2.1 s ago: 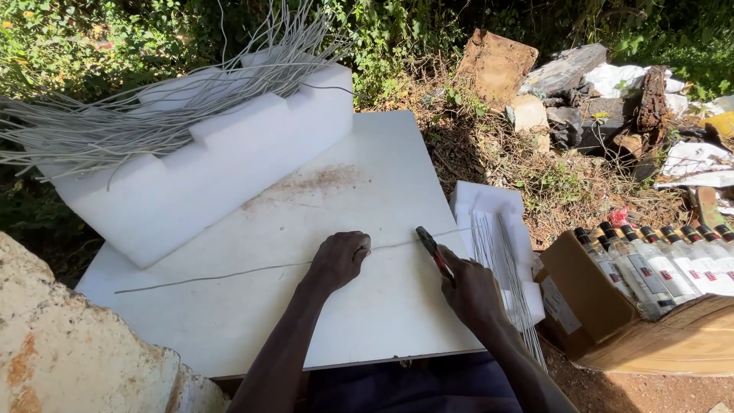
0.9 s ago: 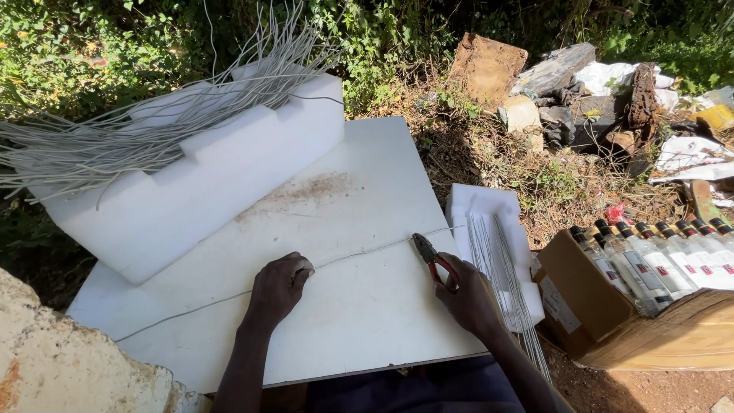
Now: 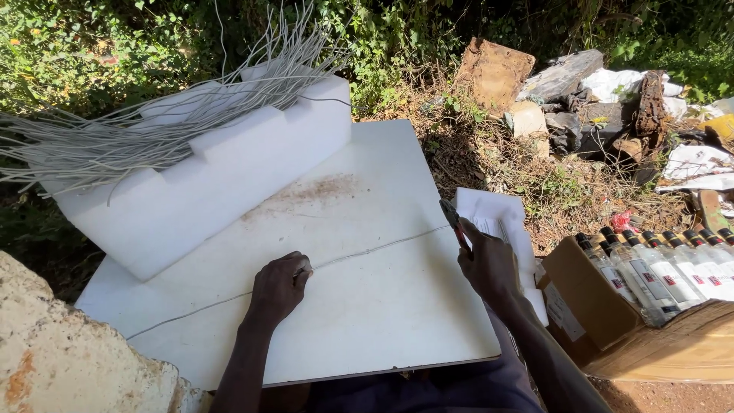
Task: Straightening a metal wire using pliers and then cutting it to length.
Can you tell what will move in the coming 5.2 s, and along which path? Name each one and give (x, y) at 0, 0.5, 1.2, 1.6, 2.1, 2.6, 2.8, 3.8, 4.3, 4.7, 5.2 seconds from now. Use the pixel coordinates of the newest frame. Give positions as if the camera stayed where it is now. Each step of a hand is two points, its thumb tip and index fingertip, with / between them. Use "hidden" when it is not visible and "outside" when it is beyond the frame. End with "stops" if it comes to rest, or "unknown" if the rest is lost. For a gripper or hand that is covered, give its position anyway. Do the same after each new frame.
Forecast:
red-handled pliers: (456, 227) (437, 267) (437, 256) (426, 247) (447, 258) (446, 256) (445, 257) (435, 261) (417, 257) (427, 263) (431, 264)
left hand: (305, 273)/(307, 277) (313, 272)/(314, 278) (314, 271)/(317, 277) (320, 274)/(321, 278) (324, 271)/(324, 277) (326, 271)/(331, 271) (325, 273)/(326, 278) (323, 273)/(323, 282) (328, 272)/(330, 279) stops
right hand: (467, 255)/(462, 225) (441, 296)/(436, 267) (444, 285)/(439, 258) (436, 274)/(430, 243) (443, 280)/(454, 258) (442, 280)/(454, 257) (440, 281)/(451, 258) (444, 289)/(438, 260) (430, 286)/(422, 254) (428, 289)/(434, 264) (431, 288)/(438, 263)

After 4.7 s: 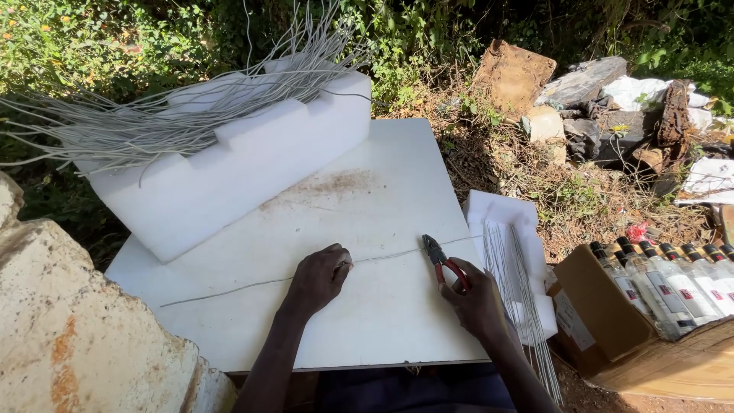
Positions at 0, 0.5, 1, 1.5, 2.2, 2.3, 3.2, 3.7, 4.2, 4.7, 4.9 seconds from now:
red-handled pliers: (442, 262) (446, 263) (428, 266) (440, 261) (439, 262) (441, 259) (440, 278) (451, 256) (457, 257) (454, 249) (453, 264)
long gray metal wire: (325, 270) (324, 269) (321, 271) (342, 266) (370, 263) (369, 263) (361, 265) stops
left hand: (347, 265)/(348, 268) (347, 268)/(346, 273) (347, 265)/(343, 275) (358, 265)/(355, 269) (377, 263)/(381, 267) (373, 264)/(379, 268) (385, 257)/(382, 267) (386, 256)/(383, 266) (387, 261)/(385, 268) (386, 261)/(385, 268) (381, 260)/(381, 267)
right hand: (442, 288)/(448, 264) (445, 287)/(452, 263) (444, 294)/(432, 268) (439, 285)/(443, 263) (447, 294)/(443, 263) (452, 294)/(449, 258) (450, 310)/(443, 276) (465, 286)/(454, 255) (463, 289)/(465, 258) (463, 282)/(459, 248) (463, 292)/(453, 269)

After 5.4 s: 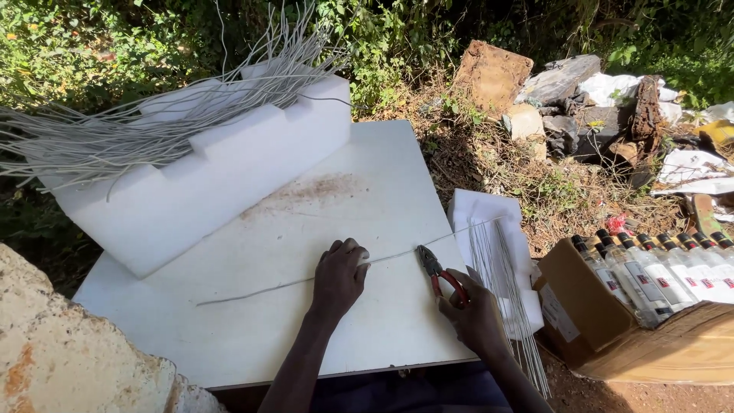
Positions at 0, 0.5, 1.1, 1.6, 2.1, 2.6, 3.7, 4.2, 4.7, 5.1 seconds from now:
red-handled pliers: (437, 273) (442, 269) (446, 267) (436, 250) (424, 266) (423, 269) (461, 243) (458, 256) (427, 264) (423, 266)
left hand: (363, 264)/(363, 261) (360, 263)/(360, 268) (367, 262)/(362, 270) (361, 264)/(360, 270) (358, 267)/(359, 273) (364, 264)/(362, 272) (340, 282)/(339, 285) stops
right hand: (439, 299)/(438, 274) (441, 296)/(444, 272) (444, 293)/(448, 271) (446, 282)/(444, 249) (440, 296)/(429, 264) (435, 300)/(431, 268) (466, 274)/(469, 244) (466, 284)/(464, 257) (444, 293)/(431, 264) (442, 299)/(431, 279)

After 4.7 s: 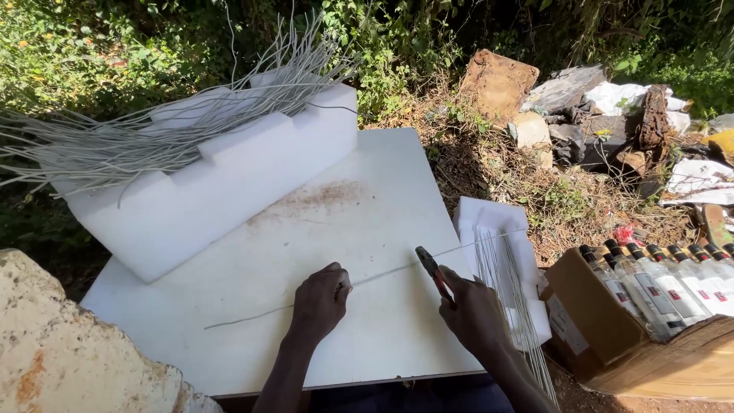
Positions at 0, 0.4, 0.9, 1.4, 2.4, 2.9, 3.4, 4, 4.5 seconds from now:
red-handled pliers: (435, 273) (431, 275) (432, 276) (417, 281) (429, 276) (430, 278) (433, 278) stops
long gray metal wire: (365, 281) (366, 281) (367, 281) (367, 279) (365, 278) (344, 279) (319, 279) (315, 271) (394, 263)
left hand: (341, 288)/(340, 295) (343, 289)/(343, 292) (315, 301)/(312, 308) (313, 299)/(309, 307) (285, 312)/(278, 327) (246, 320)/(255, 329) (236, 311)/(242, 327) (232, 313)/(238, 327) (338, 295)/(337, 299)
right hand: (451, 303)/(438, 273) (450, 309)/(438, 288) (448, 306)/(437, 280) (435, 310)/(421, 287) (432, 302)/(427, 280) (430, 301)/(431, 279) stops

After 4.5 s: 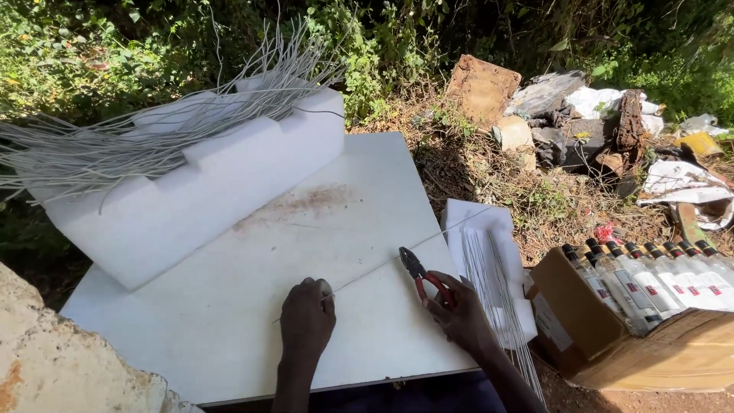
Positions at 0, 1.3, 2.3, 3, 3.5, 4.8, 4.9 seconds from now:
red-handled pliers: (422, 274) (424, 275) (416, 274) (422, 275) (441, 271) (372, 290) (379, 292)
long gray metal wire: (382, 265) (411, 257) (402, 260) (403, 258) (416, 254) (247, 276) (249, 276)
left hand: (327, 298)/(326, 302) (352, 282)/(351, 280) (332, 288)/(331, 301) (332, 291)/(336, 294) (357, 297)/(360, 307) (360, 331)/(366, 334) (334, 316)/(340, 302)
right hand: (422, 300)/(422, 278) (434, 301)/(424, 280) (431, 300)/(421, 279) (423, 300)/(422, 279) (422, 279)/(426, 280) (378, 300)/(379, 308) (387, 299)/(385, 306)

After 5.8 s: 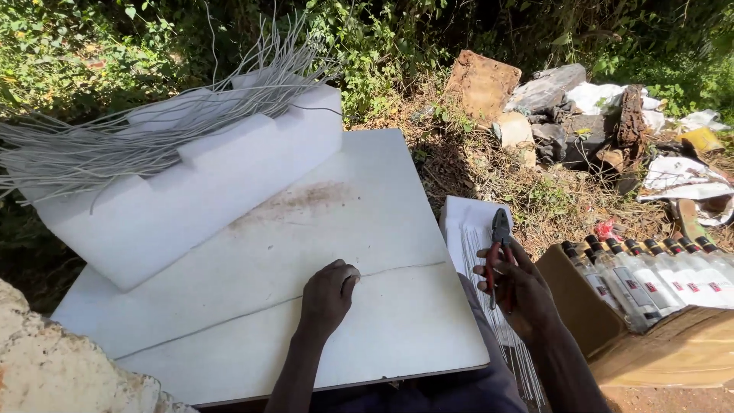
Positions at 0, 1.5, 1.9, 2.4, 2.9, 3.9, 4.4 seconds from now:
red-handled pliers: (498, 245) (440, 273) (428, 276) (427, 264) (429, 258) (439, 264) (444, 259)
long gray metal wire: (287, 301) (284, 301) (284, 302) (288, 299) (269, 291) (269, 292) (262, 286)
right hand: (496, 264)/(493, 244) (454, 299)/(447, 266) (443, 302)/(432, 272) (440, 294)/(434, 262) (442, 287)/(437, 255) (449, 288)/(443, 256) (451, 285)/(456, 256)

